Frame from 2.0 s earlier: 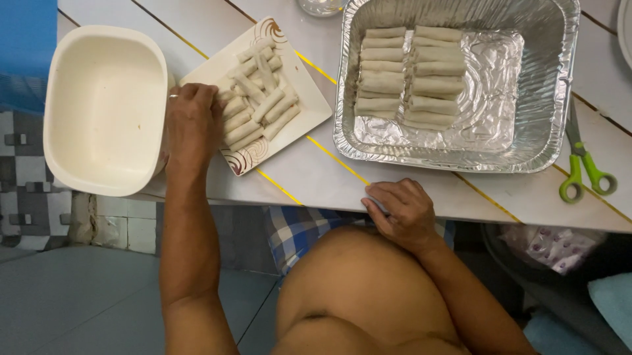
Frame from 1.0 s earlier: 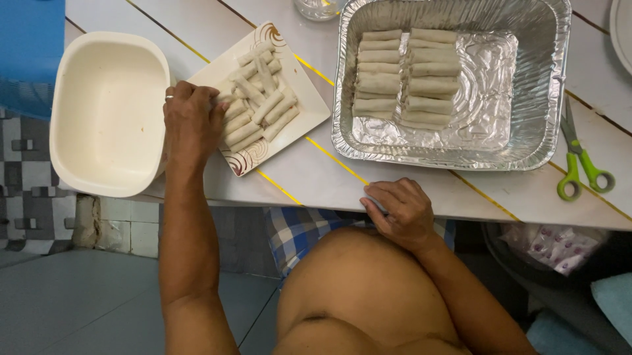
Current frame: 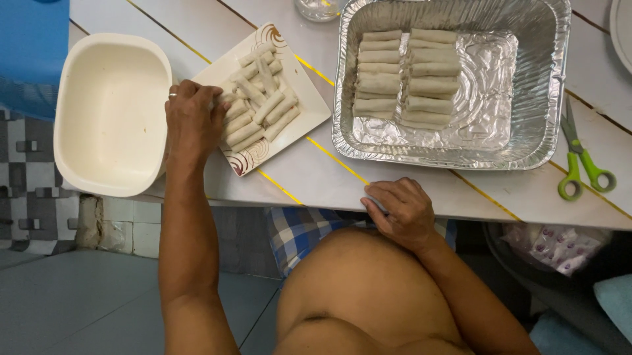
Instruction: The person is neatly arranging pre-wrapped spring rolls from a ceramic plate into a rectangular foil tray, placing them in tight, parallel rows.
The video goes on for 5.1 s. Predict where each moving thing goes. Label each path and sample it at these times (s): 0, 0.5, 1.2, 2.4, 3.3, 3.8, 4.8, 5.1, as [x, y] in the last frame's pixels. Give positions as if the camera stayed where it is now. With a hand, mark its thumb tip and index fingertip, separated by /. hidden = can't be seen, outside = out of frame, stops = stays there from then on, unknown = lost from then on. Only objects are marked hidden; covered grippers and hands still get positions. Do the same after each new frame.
white wrapped spring roll: [226, 99] [224, 94] [221, 92] [384, 68] [390, 60] [389, 57] [388, 57] [377, 56]
left hand: [224, 102]/[219, 94] [224, 104]/[217, 91] [214, 93]/[215, 89] [378, 75]/[364, 74] [378, 55]/[383, 61] [375, 49]/[383, 56] [374, 46]/[391, 52] [363, 22]/[375, 12]

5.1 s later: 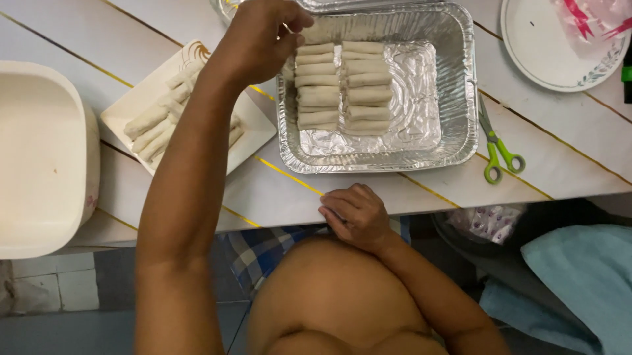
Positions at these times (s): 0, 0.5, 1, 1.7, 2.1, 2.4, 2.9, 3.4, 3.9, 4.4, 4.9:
white wrapped spring roll: [316, 69] [323, 68] [330, 66] [358, 52] [373, 50] [373, 47] [375, 50] [365, 49] stops
left hand: [297, 37]/[308, 26] [307, 73]/[314, 75] [312, 80]/[308, 82] [351, 53]/[347, 54] [361, 53]/[359, 54] [366, 49]/[369, 43] [355, 46]/[355, 54] [355, 32]/[365, 31] [278, 69]/[285, 37] [120, 134]/[111, 112] [126, 137]/[117, 121]

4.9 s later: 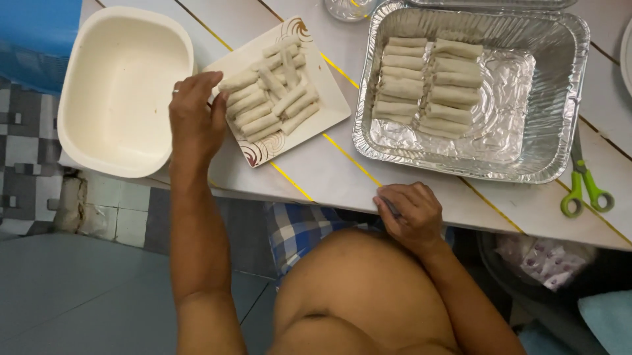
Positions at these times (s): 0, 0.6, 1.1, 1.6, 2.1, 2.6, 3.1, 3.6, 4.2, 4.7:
white wrapped spring roll: [288, 100] [288, 100] [295, 94] [297, 95] [294, 91] [324, 69] [424, 66] [416, 64] stops
left hand: [224, 91]/[222, 74] [244, 87]/[248, 68] [289, 103]/[285, 90] [294, 105]/[289, 96] [295, 102]/[289, 91] [333, 67]/[327, 69] [416, 67]/[408, 66] [400, 63]/[400, 74] [376, 55]/[389, 58] [371, 64]/[398, 71]
right hand: [376, 197]/[378, 194] [379, 196]/[381, 193] [380, 197]/[382, 194] [380, 196]/[382, 194] [382, 196]/[383, 195] [383, 195]/[386, 193] [387, 194]/[390, 191] stops

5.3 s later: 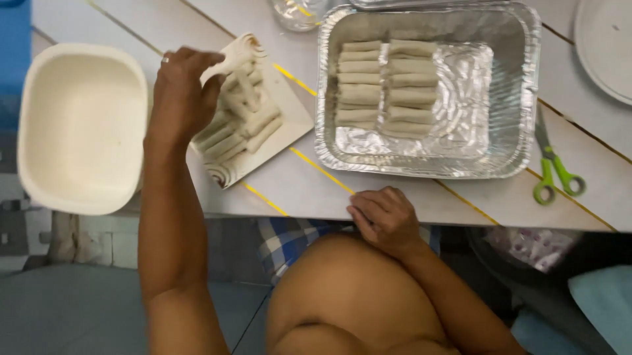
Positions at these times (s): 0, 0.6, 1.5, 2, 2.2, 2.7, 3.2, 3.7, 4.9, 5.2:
white wrapped spring roll: [247, 88] [247, 88] [250, 78] [369, 61] [371, 63] [370, 56] [369, 67] [369, 68] [355, 66] [355, 66]
left hand: [220, 77]/[221, 56] [217, 98]/[221, 73] [257, 91]/[240, 89] [355, 70]/[348, 61] [356, 62]/[358, 60] [352, 43]/[359, 56] [360, 61]/[361, 63] [358, 66]/[358, 63] [305, 144]/[300, 144] [323, 183]/[321, 176]

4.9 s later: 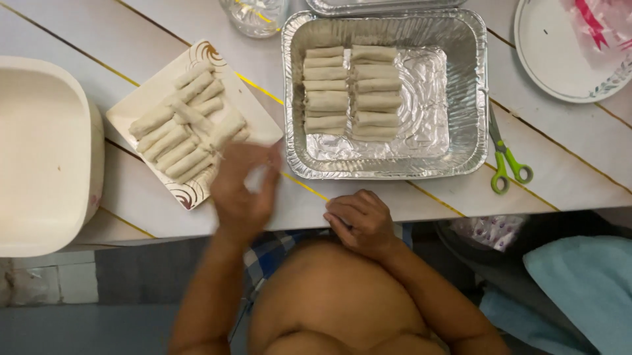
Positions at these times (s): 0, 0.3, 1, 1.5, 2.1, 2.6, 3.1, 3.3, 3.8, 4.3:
white wrapped spring roll: [325, 74] [325, 74] [325, 74] [325, 74] [314, 75] [317, 76] [372, 75] [376, 104] stops
left hand: [279, 161]/[274, 161] [299, 196]/[297, 189] [296, 191]/[295, 182] [290, 191]/[293, 184] [292, 192]/[295, 183] [292, 192]/[295, 182] [295, 191]/[298, 184] stops
right hand: [327, 213]/[327, 211] [323, 215]/[322, 209] [376, 155]/[380, 146] [335, 67]/[324, 52] [321, 73]/[318, 68] [320, 80]/[319, 73] [371, 84]/[376, 69] [380, 112]/[379, 96] [378, 129]/[376, 91] [420, 128]/[406, 92]

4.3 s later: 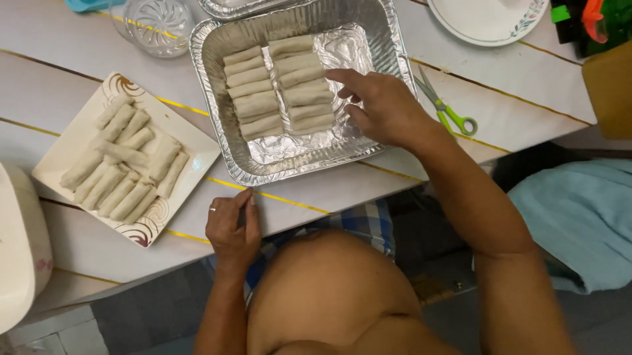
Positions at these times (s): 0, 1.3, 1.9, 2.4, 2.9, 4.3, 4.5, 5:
white wrapped spring roll: [121, 153] [121, 153] [132, 150] [138, 141] [128, 146] [297, 70] [308, 74] [317, 79]
left hand: [249, 198]/[249, 190] [50, 188]/[45, 176] [119, 166]/[130, 147] [129, 164]/[131, 155] [126, 154]/[119, 139] [299, 79]/[290, 72] [300, 81]/[300, 72] [313, 93]/[310, 78]
right hand: [351, 107]/[327, 75] [305, 208]/[301, 202] [294, 204]/[293, 201] [295, 202]/[295, 200] [295, 203]/[294, 202] [300, 202]/[300, 202] stops

